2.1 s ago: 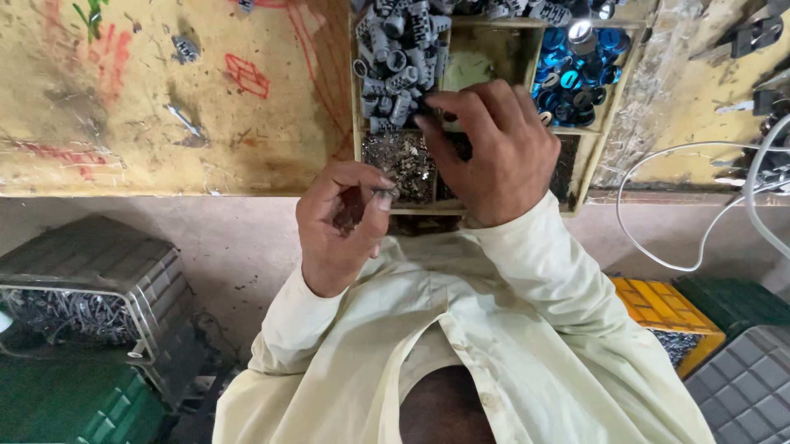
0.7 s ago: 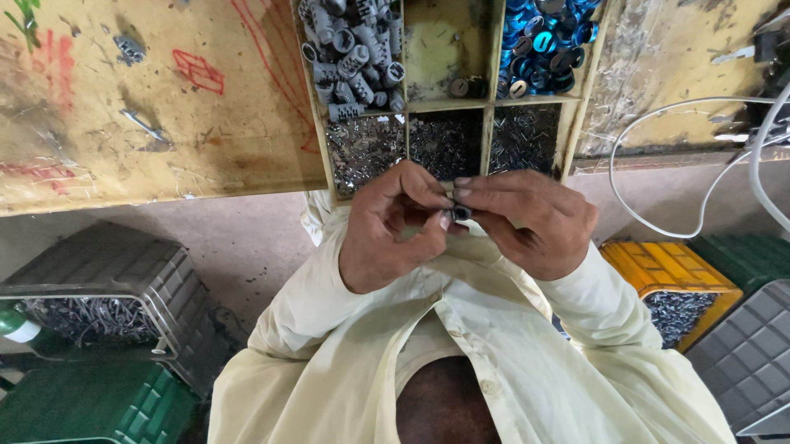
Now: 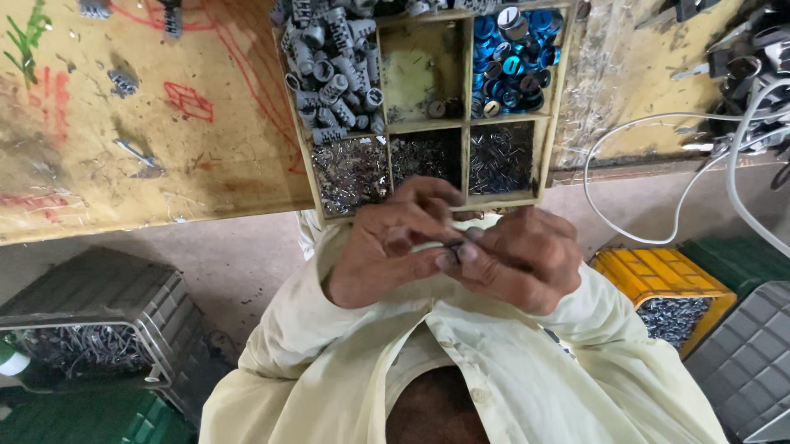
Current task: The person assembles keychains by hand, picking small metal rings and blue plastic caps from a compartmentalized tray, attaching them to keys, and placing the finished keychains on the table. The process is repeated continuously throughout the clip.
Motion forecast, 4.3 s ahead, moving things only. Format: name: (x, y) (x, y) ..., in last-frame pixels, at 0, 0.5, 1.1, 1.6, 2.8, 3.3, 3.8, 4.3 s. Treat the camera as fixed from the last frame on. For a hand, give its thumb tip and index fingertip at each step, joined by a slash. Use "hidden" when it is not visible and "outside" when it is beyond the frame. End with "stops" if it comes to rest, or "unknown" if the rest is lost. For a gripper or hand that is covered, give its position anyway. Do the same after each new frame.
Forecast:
grey lock cylinder: (453, 250) (449, 215) (442, 219) (443, 244) (434, 214) (448, 231) (413, 230) (604, 68)
blue metal cap: hidden hidden (457, 204) (450, 245) (441, 218) (453, 234) (415, 230) (607, 78)
pair of black-headed keys on a ring: hidden hidden hidden hidden hidden (485, 236) (448, 218) (610, 106)
left hand: (437, 269)/(445, 238) (444, 235)/(454, 205) (443, 231)/(458, 199) (455, 259)/(460, 225) (454, 228)/(464, 206) (479, 244)/(496, 226) (454, 248)/(465, 223) (430, 219)/(442, 195)
right hand: (441, 257)/(468, 257) (522, 91)/(535, 82) (478, 212)/(492, 194) (477, 240)/(482, 219) (679, 48)/(710, 18) (537, 249)/(557, 229) (526, 248)/(530, 229) (680, 110)/(725, 92)

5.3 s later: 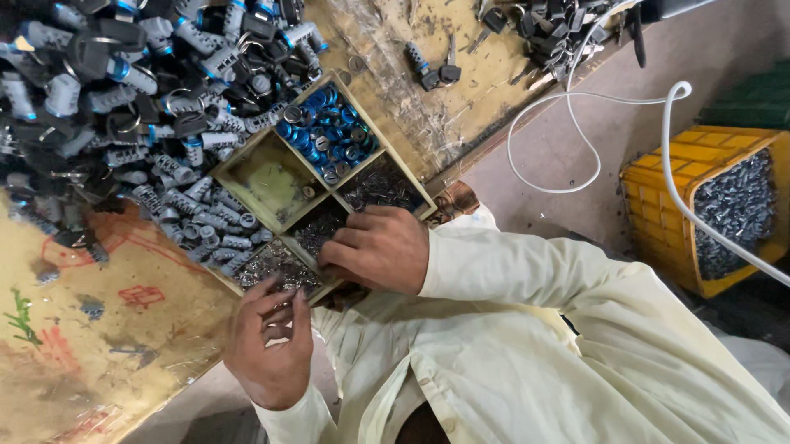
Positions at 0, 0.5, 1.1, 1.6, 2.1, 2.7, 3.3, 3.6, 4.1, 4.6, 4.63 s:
heap of black-headed keys: (562, 27) (562, 27) (562, 27) (562, 27) (562, 27) (562, 27) outside outside (470, 11) (468, 38) (468, 38)
black power bank: (673, 6) (673, 6) outside outside outside outside stops
left hand: (302, 294)/(286, 292) (301, 287)/(281, 277) (298, 277)/(290, 268) (307, 282)/(297, 268) (305, 278)/(297, 264) (295, 279)/(286, 265) (286, 282)/(277, 270) (302, 284)/(291, 273) (296, 303)/(288, 291) (303, 308)/(295, 303) (299, 311)/(291, 306)
right hand: (336, 274)/(333, 257) (520, 305)/(499, 311) (655, 43)/outside (639, 28)/outside (632, 27)/outside (533, 188)/(533, 181) outside (474, 50)/outside (405, 52)/outside (338, 255)/(321, 246) (336, 257)/(320, 248)

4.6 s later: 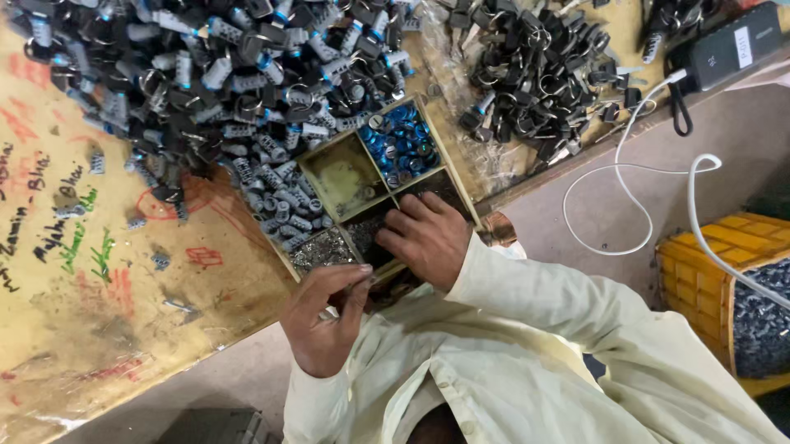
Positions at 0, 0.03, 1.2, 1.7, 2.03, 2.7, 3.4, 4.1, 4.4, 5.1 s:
small metal lock insert: (369, 273) (365, 274) (394, 273) (404, 266) (409, 263) (397, 282) (390, 268) (405, 261) (414, 255) (368, 323)
left hand: (363, 284)/(358, 276) (359, 286)/(354, 278) (383, 282)/(382, 273) (392, 280)/(392, 262) (398, 272)/(402, 260) (390, 288)/(392, 278) (388, 271)/(388, 261) (390, 262)/(400, 252) (404, 261)/(408, 255) (364, 320)/(369, 313)
right hand: (399, 248)/(388, 236) (398, 249)/(388, 237) (410, 268)/(413, 262) (414, 261)/(418, 259) (418, 254)/(423, 257) (432, 261)/(447, 241) (458, 231)/(459, 217) (430, 265)/(439, 250) (433, 262)/(442, 249) (382, 324)/(370, 311)

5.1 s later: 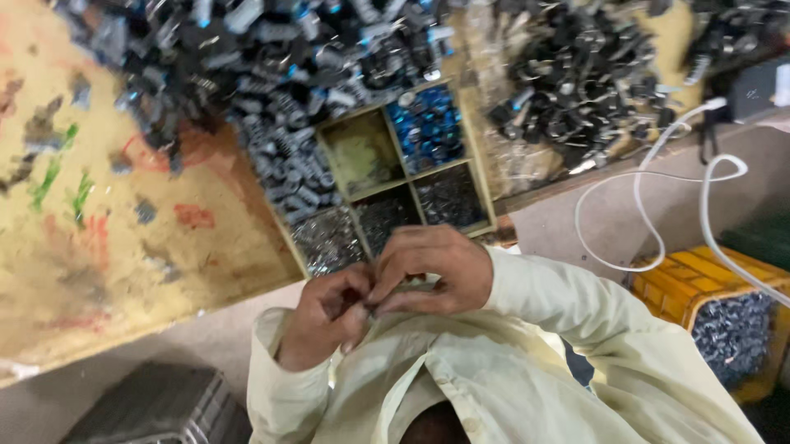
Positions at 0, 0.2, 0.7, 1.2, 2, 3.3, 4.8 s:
grey lock cylinder: hidden hidden (302, 216) (346, 236) (385, 269) (368, 278) (408, 270)
small metal lock insert: (368, 310) (335, 280) (312, 265) (335, 272) (376, 261) hidden hidden
left hand: (359, 305)/(365, 297) (332, 283)/(338, 275) (314, 272)/(304, 260) (336, 280)/(328, 269) (380, 281)/(366, 275) (372, 289)/(371, 266) (407, 281)/(400, 255)
right hand: (389, 312)/(378, 297) (366, 270)/(348, 255) (309, 226)/(304, 207) (361, 245)/(366, 230) (400, 262)/(392, 250) (402, 227)/(398, 220) (431, 268)/(429, 253)

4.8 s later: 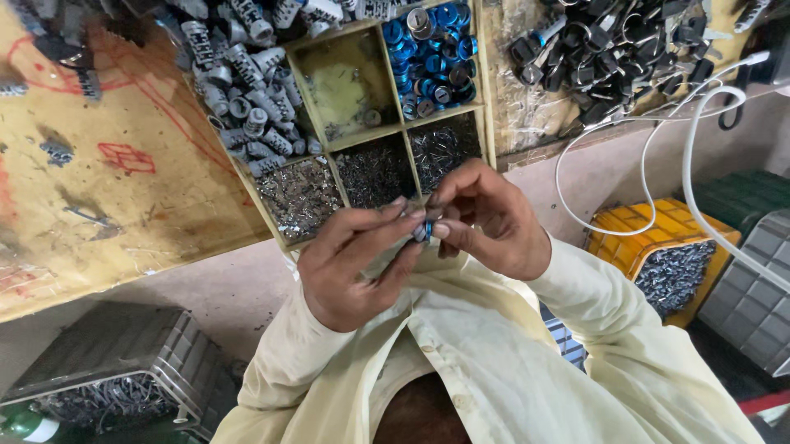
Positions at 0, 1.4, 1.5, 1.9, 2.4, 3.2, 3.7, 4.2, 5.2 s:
grey lock cylinder: (552, 28) (460, 179) (409, 199) (377, 193) hidden hidden hidden hidden hidden
blue metal cap: (542, 37) (456, 185) (413, 208) (381, 203) hidden hidden hidden hidden hidden
pair of black-headed keys on a ring: (526, 59) (442, 214) (420, 235) (393, 228) hidden hidden hidden hidden hidden
grey lock cylinder: (417, 231) (415, 245) (407, 255) (381, 258) hidden hidden hidden hidden hidden
blue metal cap: (427, 231) (421, 240) (410, 252) (388, 252) hidden hidden hidden hidden hidden
small metal lock insert: hidden hidden hidden hidden hidden hidden (336, 222) (362, 214) (345, 216)
left hand: (415, 244)/(413, 216) (414, 251)/(423, 229) (408, 251)/(415, 236) (382, 270)/(373, 249) (328, 237)/(318, 221) (325, 230)/(320, 217) (328, 233)/(332, 217) (351, 224)/(346, 213) (304, 206)/(314, 197)
right hand: (442, 230)/(442, 212) (453, 239)/(467, 215) (441, 256)/(451, 242) (419, 254)/(418, 229) (391, 208)/(380, 193) (393, 215)/(391, 201) (382, 206)/(371, 193) (397, 225)/(381, 204) (451, 260)/(444, 246)

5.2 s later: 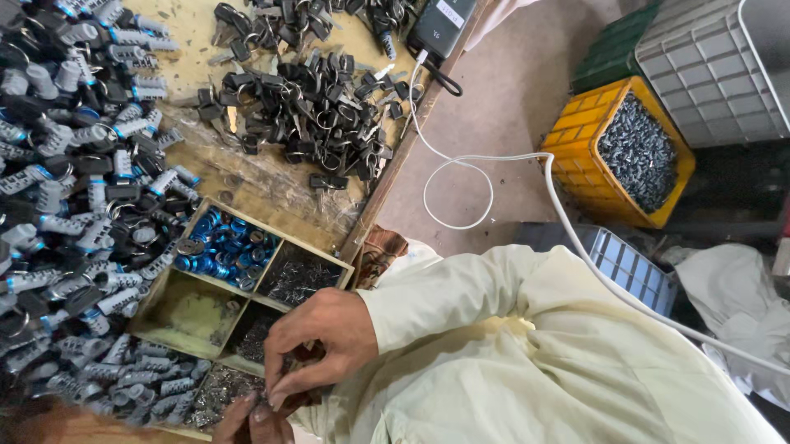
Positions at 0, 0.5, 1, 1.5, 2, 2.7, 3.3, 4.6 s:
small metal lock insert: (262, 402) (256, 407) (251, 413) (242, 415) (244, 422) (246, 413) (257, 399) (279, 363)
left hand: (261, 406)/(265, 390) (232, 400)/(232, 389) (235, 399)/(232, 390) (240, 402)/(235, 395) (237, 406)/(232, 399) (244, 406)/(236, 401) (260, 417)/(246, 408) (285, 372)/(270, 361)
right hand: (288, 395)/(284, 386) (284, 400)/(278, 390) (280, 408)/(274, 393) (271, 406)/(257, 394) (275, 412)/(266, 395) (270, 402)/(266, 390) (276, 394)/(266, 384) (285, 323)/(276, 308)

